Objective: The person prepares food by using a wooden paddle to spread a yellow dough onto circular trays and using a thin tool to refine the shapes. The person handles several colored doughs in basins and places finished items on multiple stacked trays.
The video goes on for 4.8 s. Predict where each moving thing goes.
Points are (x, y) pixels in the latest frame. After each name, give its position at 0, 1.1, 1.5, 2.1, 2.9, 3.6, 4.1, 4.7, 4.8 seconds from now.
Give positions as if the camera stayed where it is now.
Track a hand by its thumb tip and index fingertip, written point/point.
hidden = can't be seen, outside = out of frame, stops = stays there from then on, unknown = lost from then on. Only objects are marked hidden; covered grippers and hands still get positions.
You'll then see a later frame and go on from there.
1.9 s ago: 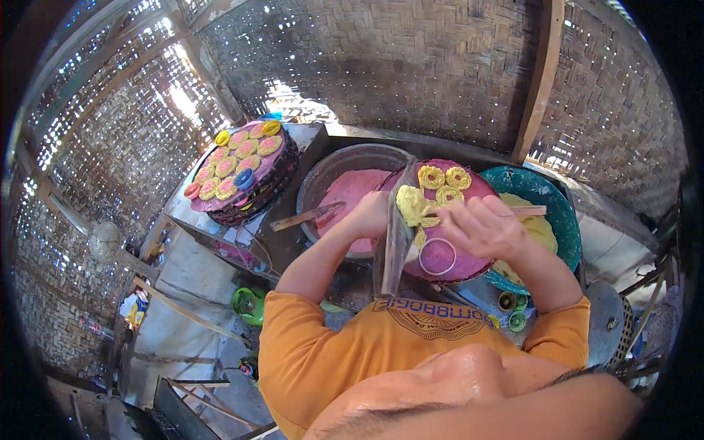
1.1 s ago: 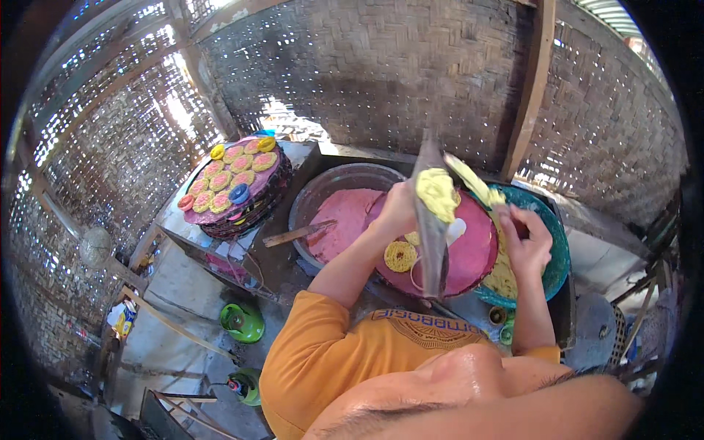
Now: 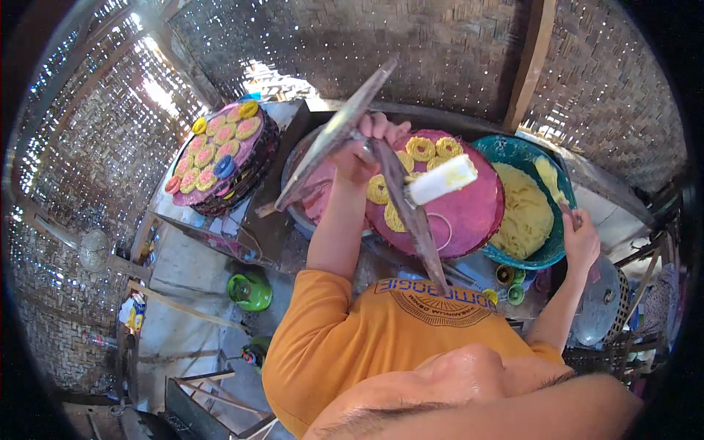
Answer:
wooden dough press with metal barrel: (339, 130) (410, 187) (424, 199) (441, 218) (430, 218) (433, 232) (413, 183) (370, 232) (371, 232)
wooden-handled white plunger: (407, 203) (441, 171) (444, 179) (476, 194) (446, 198) (449, 219) (426, 179) (335, 209) (337, 207)
flat wooden spatula with yellow dough: (558, 192) (533, 238) stops
thin white ring mold: (433, 232) (433, 232) (433, 232) (433, 232) (433, 232) (433, 232) (433, 232) (435, 236) (440, 219)
left hand: (361, 144)/(370, 131) (424, 210)/(423, 177) (434, 217)/(435, 187) (392, 125)/(430, 108) (366, 141)/(395, 132) (374, 156)/(402, 156) (427, 200)/(421, 172) (342, 192)/(361, 186) (343, 190)/(362, 185)
right hand: (565, 213)/(575, 206) (440, 238)/(449, 183) (448, 240)/(455, 187) (522, 223)/(478, 246) (481, 222)/(470, 234) (480, 243)/(476, 257) (461, 211)/(452, 189) (456, 227)/(461, 229) (463, 217)/(466, 219)

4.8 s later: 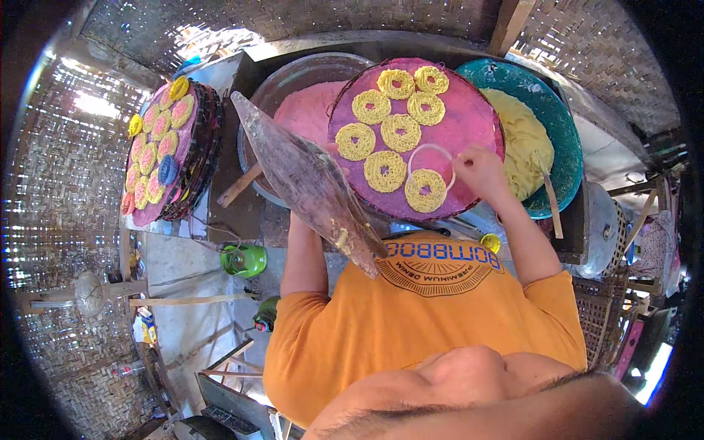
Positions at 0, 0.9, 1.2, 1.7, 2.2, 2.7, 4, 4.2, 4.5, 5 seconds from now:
wooden dough press with metal barrel: (352, 203) (399, 149) (416, 130) (457, 139) (440, 125) (458, 139) hidden hidden (288, 238) (292, 221)
wooden-handled white plunger: (305, 181) (344, 151) (444, 111) (476, 122) (447, 111) (466, 127) (311, 161) (265, 194) (254, 210) (259, 201)
thin white ring mold: (431, 168) (438, 151) stops
left hand: (308, 161)/(331, 146) (366, 162)/(345, 134) (405, 117)/(408, 82) (370, 57)/(406, 51) (349, 52)/(381, 48) (374, 68)/(399, 74) (332, 144)/(328, 130) (279, 181)/(275, 167) (269, 187)/(265, 175) (272, 187)/(271, 175)
right hand: (457, 163)/(461, 164) (454, 150)/(454, 141) (478, 149)/(447, 157) (506, 132)/(490, 155) (482, 125)/(485, 154) (499, 141)/(504, 167) (467, 143)/(470, 143) (462, 145)/(466, 149) stops

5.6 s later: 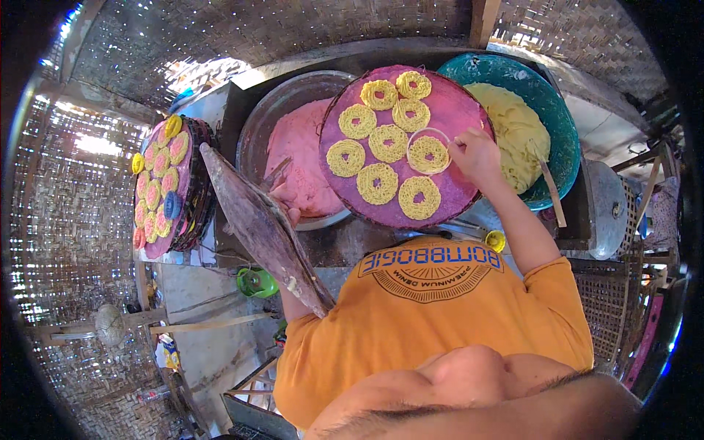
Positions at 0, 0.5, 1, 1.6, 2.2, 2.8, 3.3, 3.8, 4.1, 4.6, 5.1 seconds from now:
wooden dough press with metal barrel: (290, 242) (289, 240) (287, 241) (288, 236) (445, 145) (391, 177) (230, 225) (215, 264) (205, 271) (200, 272) (363, 194)
wooden-handled white plunger: (260, 229) (260, 231) (258, 232) (263, 231) (471, 98) (601, 173) (313, 170) (246, 195) (241, 213) (261, 218) (395, 208)
flat wooden spatula with yellow dough: (551, 187) (551, 187) (551, 187) (551, 187) (551, 187) (551, 187) (552, 170) (559, 161) (539, 166) (539, 168) (544, 147)
thin white ring mold: (429, 150) (435, 149) (442, 136) (466, 149) stops
left hand: (269, 218)/(270, 206) (267, 221)/(271, 209) (262, 225)/(269, 213) (256, 226)/(265, 214) (443, 128)/(433, 107) (419, 183)/(422, 148) (223, 209)/(240, 183) (196, 232)/(206, 220) (194, 252)/(203, 242) (194, 253)/(192, 234) (374, 186)/(367, 153)
right hand: (454, 144)/(460, 147) (459, 145)/(463, 145) (467, 136)/(471, 137) (489, 152)/(493, 154) (448, 116)/(464, 42) (637, 156)/(658, 142) (534, 186)/(545, 163) (560, 168)/(561, 168) (541, 176)/(543, 176) (549, 178)/(555, 180) (578, 184)/(555, 154)

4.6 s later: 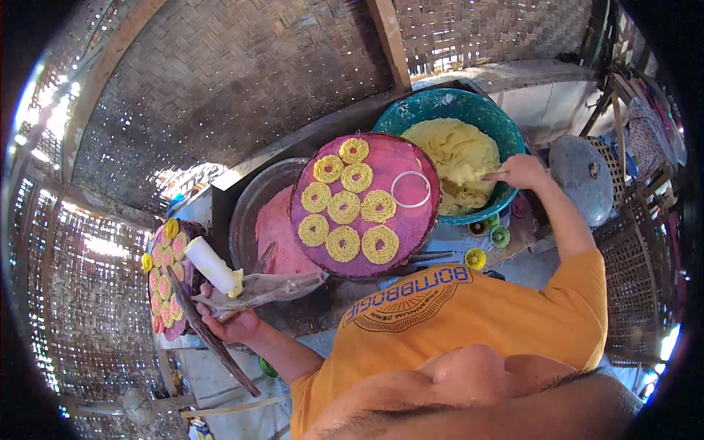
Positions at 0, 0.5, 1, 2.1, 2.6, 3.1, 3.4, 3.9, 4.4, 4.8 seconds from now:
wooden dough press with metal barrel: (209, 335) (317, 252) (338, 252) (337, 237) (292, 239) (310, 246) (320, 244) (312, 244) (299, 241) (325, 212)
wooden-handled white plunger: (251, 289) (345, 256) (338, 294) (344, 281) (326, 262) (316, 285) (331, 288) (326, 287) (338, 281) (367, 239)
flat wooden spatula with yellow dough: (486, 175) (442, 153) (358, 201) (375, 205) (364, 187) (362, 186) (380, 194) (360, 189) (357, 190) (346, 185)
left hand: (203, 321)/(199, 306) (321, 243)/(312, 220) (336, 241)/(325, 226) (331, 228)/(322, 221) (309, 229)/(300, 210) (302, 240)/(291, 225) (317, 236)/(307, 223) (308, 233)/(298, 225) (297, 227)/(292, 217) (326, 202)/(314, 183)
right hand: (499, 179)/(507, 178) (485, 170)/(465, 157) (381, 206)/(351, 194) (378, 219)/(357, 216) (387, 187)/(381, 169) (381, 189)/(379, 172) (357, 227)/(341, 222) (380, 192)/(365, 183) (383, 191)/(370, 181) (374, 203)/(373, 194)

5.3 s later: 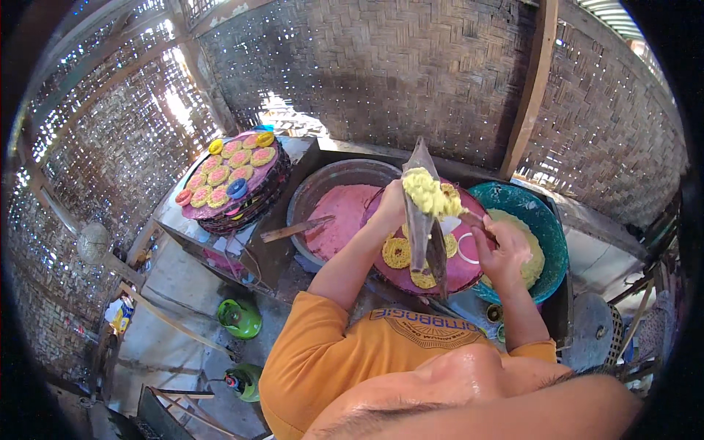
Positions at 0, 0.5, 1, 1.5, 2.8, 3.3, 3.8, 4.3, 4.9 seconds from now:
wooden dough press with metal barrel: (419, 207) (419, 209) (373, 175) (414, 227) (300, 254) (301, 254) (301, 262) (436, 243) (489, 257)
wooden-handled white plunger: (438, 247) (436, 252) (440, 228) (495, 222) (260, 245) (257, 248) (267, 258) (471, 228) (526, 237)
flat wooden spatula with yellow dough: (469, 218) (467, 215) hidden hidden (535, 283) stops
thin white ring mold: (472, 247) (472, 247) (472, 247) (472, 247) (473, 253) (471, 272) (459, 276) (459, 273) (459, 269)
left hand: (419, 187)/(424, 180) (434, 200)/(434, 190) (407, 186)/(406, 175) (429, 240)/(437, 199) (298, 240)/(316, 220) (300, 244)/(316, 224) (315, 254)/(329, 242) (434, 261)/(447, 224) (489, 187)/(503, 160)
right hand: (479, 230)/(485, 224) (477, 229)/(487, 221) (535, 254)/(544, 236) (510, 242)/(485, 220) (489, 254)/(495, 257) (488, 264)/(490, 265) (479, 265)/(482, 269) (494, 287)/(459, 272) (558, 269)/(504, 283)

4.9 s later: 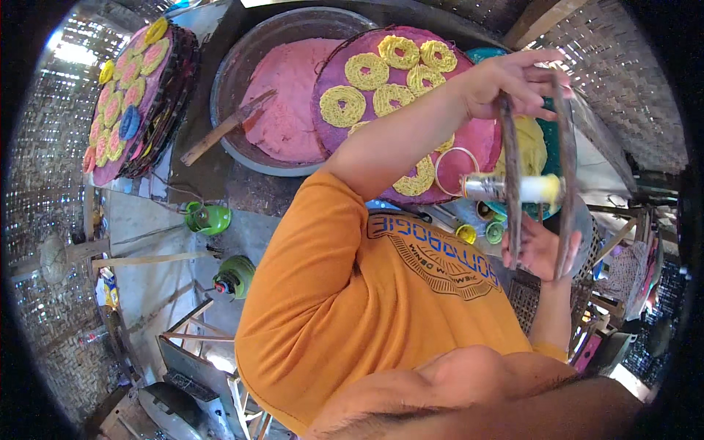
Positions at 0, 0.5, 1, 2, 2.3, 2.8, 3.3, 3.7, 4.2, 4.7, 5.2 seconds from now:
wooden dough press with metal barrel: (508, 185) (480, 180) (481, 155) (451, 109) (366, 176) (335, 153) (335, 149) (320, 148) (321, 147) (314, 163) (315, 170)
wooden-handled white plunger: (565, 181) (518, 173) (510, 151) (486, 112) (336, 114) (291, 117) (292, 117) (274, 118) (276, 119) (268, 130) (272, 136)
thin white ring mold: (456, 172) (456, 172) (456, 172) (456, 172) (458, 172) (459, 171) (497, 134) (493, 138) (493, 158) stops
left hand: (539, 94)/(560, 57) (446, 54)/(484, 66) (440, 31)/(466, 49) (467, 127)/(468, 87) (376, 112)/(368, 81) (359, 116)/(348, 77) (360, 118)/(348, 77) (336, 117)/(321, 79) (339, 118)/(322, 79) (326, 121)/(310, 83) (327, 130)/(312, 92)
right hand: (584, 233)/(516, 211) (542, 222)/(507, 210) (531, 202)/(509, 186) (514, 184)/(491, 141) (482, 175)/(486, 179) (475, 174)/(477, 178) (501, 145)/(502, 149) (492, 146)/(495, 151) (494, 148)/(496, 147) (487, 172)/(488, 165) (485, 190)/(490, 180)

